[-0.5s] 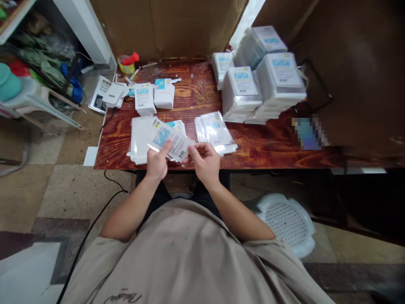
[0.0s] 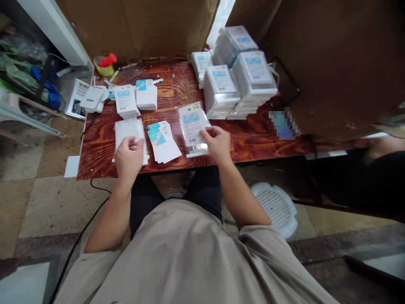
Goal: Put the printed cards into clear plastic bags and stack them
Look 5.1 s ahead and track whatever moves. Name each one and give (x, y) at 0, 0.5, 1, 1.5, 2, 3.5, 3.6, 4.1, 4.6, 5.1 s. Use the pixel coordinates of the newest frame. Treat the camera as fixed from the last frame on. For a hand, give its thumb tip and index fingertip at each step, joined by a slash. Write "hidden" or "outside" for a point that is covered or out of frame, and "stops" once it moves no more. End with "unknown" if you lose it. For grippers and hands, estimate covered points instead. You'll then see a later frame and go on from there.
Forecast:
clear plastic bag: (130, 137) (124, 139) (112, 127) (134, 134) (158, 143) (200, 129) stops
printed card: (167, 141) (167, 141) (168, 136) (168, 160) (169, 147) (200, 128) stops
clear plastic bag: hidden hidden hidden hidden hidden (114, 137) (111, 131) (121, 126) (137, 143) (161, 142)
printed card: hidden hidden hidden hidden hidden (162, 139) (163, 137) (167, 151) (161, 149) (161, 139)
left hand: (144, 140)/(138, 139) (123, 145)/(119, 147) (115, 131)/(116, 135) (140, 129)/(140, 134) (158, 143)/(156, 143) (115, 140)/(116, 143) (116, 136)/(113, 137) (137, 127)/(135, 132) (146, 138)/(143, 141) (166, 154)/(163, 153)
right hand: (200, 130)/(201, 131) (165, 164)/(164, 158) (176, 147)/(172, 147) (182, 153)/(188, 160) (181, 149)/(183, 150) (168, 157)/(165, 158) (171, 152)/(166, 151) (181, 147)/(182, 152) (172, 161)/(171, 162) (175, 145)/(175, 143)

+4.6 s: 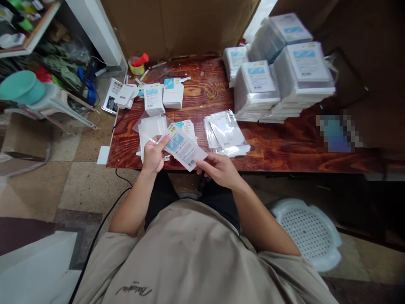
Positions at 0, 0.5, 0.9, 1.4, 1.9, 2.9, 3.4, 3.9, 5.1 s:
clear plastic bag: (165, 139) (188, 140) (223, 130) (227, 131) (227, 131) (227, 131) (227, 131) (227, 131) hidden
printed card: (185, 148) (186, 138) (223, 128) (227, 130) (227, 130) (227, 130) (227, 130) (227, 130) hidden
clear plastic bag: hidden hidden (153, 137) (146, 134) (150, 134) (148, 127) (166, 141) (191, 142) (227, 131)
printed card: hidden hidden (186, 139) (186, 139) (186, 137) (188, 149) (179, 146) (191, 141) (227, 130)
left hand: (171, 136)/(167, 138) (188, 153)/(185, 152) (148, 142)/(139, 141) (138, 136)/(137, 139) (141, 134)/(141, 135) (158, 130)/(156, 136) (180, 149)/(177, 144) (195, 164)/(192, 153) (152, 138)/(141, 136)
right hand: (195, 161)/(193, 162) (199, 145)/(198, 143) (218, 135)/(225, 128) (186, 157)/(186, 158) (192, 156)/(191, 157) (203, 148)/(206, 156) (196, 152)/(199, 159) (196, 150)/(196, 152) (229, 131)/(242, 126)

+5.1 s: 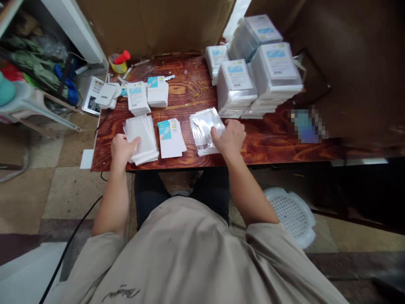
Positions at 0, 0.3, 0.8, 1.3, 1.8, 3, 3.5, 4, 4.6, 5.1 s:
clear plastic bag: (140, 137) (129, 136) (121, 124) (124, 127) (113, 127) (152, 142) (205, 130) (201, 128) stops
printed card: (170, 139) (170, 139) (170, 139) (182, 134) (175, 141) (155, 139) (205, 129) (201, 127) stops
clear plastic bag: hidden hidden hidden hidden hidden hidden (142, 138) (136, 135) (127, 127) (123, 125)
left hand: (138, 139)/(127, 138) (132, 138)/(128, 142) (130, 129)/(129, 133) (133, 124)/(134, 128) (125, 126)/(127, 131) (175, 150)/(174, 146) (140, 142)/(128, 140) (127, 135)/(128, 142) (134, 126)/(133, 130) (133, 123)/(133, 129)
right hand: (213, 129)/(225, 123) (199, 132)/(213, 125) (173, 156)/(173, 156) (195, 142)/(194, 141) (188, 143)/(188, 145) (170, 157)/(180, 141) (215, 130)/(223, 127) (173, 160)/(176, 154) (167, 159)/(172, 153) (197, 137)/(195, 141)

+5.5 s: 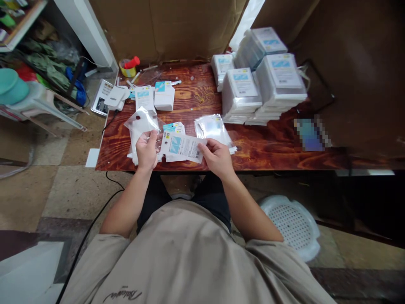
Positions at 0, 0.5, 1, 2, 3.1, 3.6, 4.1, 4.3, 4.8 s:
clear plastic bag: (143, 127) (149, 135) (175, 147) (209, 130) stops
printed card: (184, 147) (177, 144) (174, 144) (209, 130) stops
clear plastic bag: hidden hidden hidden (141, 135) (141, 132) (129, 121) (141, 138) stops
printed card: hidden hidden hidden (175, 141) (195, 138) (185, 148) (178, 148) (184, 145) (175, 145)
left hand: (157, 128)/(153, 133) (163, 135)/(159, 137) (184, 152)/(182, 149) (136, 136)/(135, 139) (136, 130)/(135, 131) (134, 125)/(135, 128) (157, 133)/(154, 136) (160, 135)/(160, 137) (161, 139)/(160, 138)
right hand: (199, 144)/(199, 149) (190, 151)/(195, 154) (186, 152)/(191, 143) (197, 134)/(207, 127) (208, 141)/(204, 143) (200, 147)/(198, 152) (194, 146)/(191, 152) (199, 145)/(195, 150) (190, 150)/(193, 160)

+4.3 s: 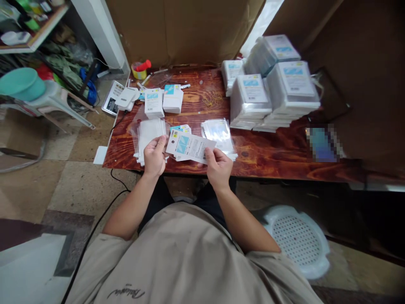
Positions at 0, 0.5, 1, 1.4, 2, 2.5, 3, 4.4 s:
clear plastic bag: (148, 135) (147, 137) (155, 143) (177, 150) (216, 137) stops
printed card: (190, 147) (181, 146) (174, 150) (176, 147) (216, 136) stops
clear plastic bag: hidden hidden hidden hidden (150, 139) (150, 139) (147, 130) (169, 145)
printed card: hidden hidden hidden hidden (181, 140) (181, 142) (196, 134) (173, 147)
left hand: (166, 136)/(166, 138) (167, 140)/(166, 139) (171, 148)/(167, 140) (183, 151)/(180, 146) (144, 140)/(136, 139) (147, 135)/(137, 133) (148, 130)/(149, 131) (173, 145)/(171, 142)
right hand: (204, 147)/(200, 153) (196, 152)/(198, 163) (182, 154)/(191, 161) (188, 151)/(191, 144) (183, 156)/(184, 147) (185, 162)/(186, 158) (209, 140)/(205, 143) (185, 165)/(192, 165)

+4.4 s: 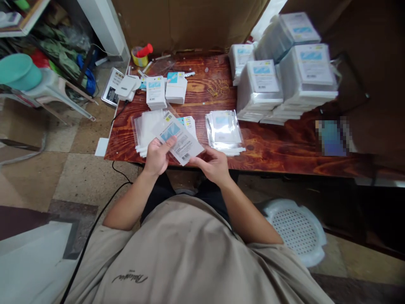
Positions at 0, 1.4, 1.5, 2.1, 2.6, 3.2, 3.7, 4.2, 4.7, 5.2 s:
clear plastic bag: (174, 137) (225, 128) (225, 128) (225, 128) (225, 128) (225, 128) hidden hidden hidden hidden
printed card: (178, 139) (225, 127) (225, 127) (225, 127) (225, 127) (225, 127) hidden hidden hidden hidden
clear plastic bag: hidden (138, 113) (137, 111) (152, 123) (166, 127) (170, 136) (224, 130) stops
printed card: hidden (190, 131) (193, 130) (187, 139) (180, 134) (171, 136) (224, 129) stops
clear plastic bag: hidden hidden hidden hidden hidden hidden (156, 131) (149, 130) (149, 128) (143, 124)
left hand: (178, 137)/(176, 135) (142, 121)/(143, 125) (146, 119)/(145, 125) (168, 128)/(165, 132) (183, 142)/(184, 138) (180, 142)/(179, 139) (150, 135)/(138, 131) (142, 129)/(142, 136) (137, 122)/(140, 125) (142, 120)/(145, 125)
right hand: (190, 158)/(197, 159) (199, 142)/(194, 141) (208, 135)/(204, 134) (203, 142)/(199, 144) (193, 144)/(197, 152) (190, 146)/(196, 148) (231, 131)/(240, 125) (189, 155)/(190, 152) (189, 152)/(188, 152) (194, 142)/(198, 146)

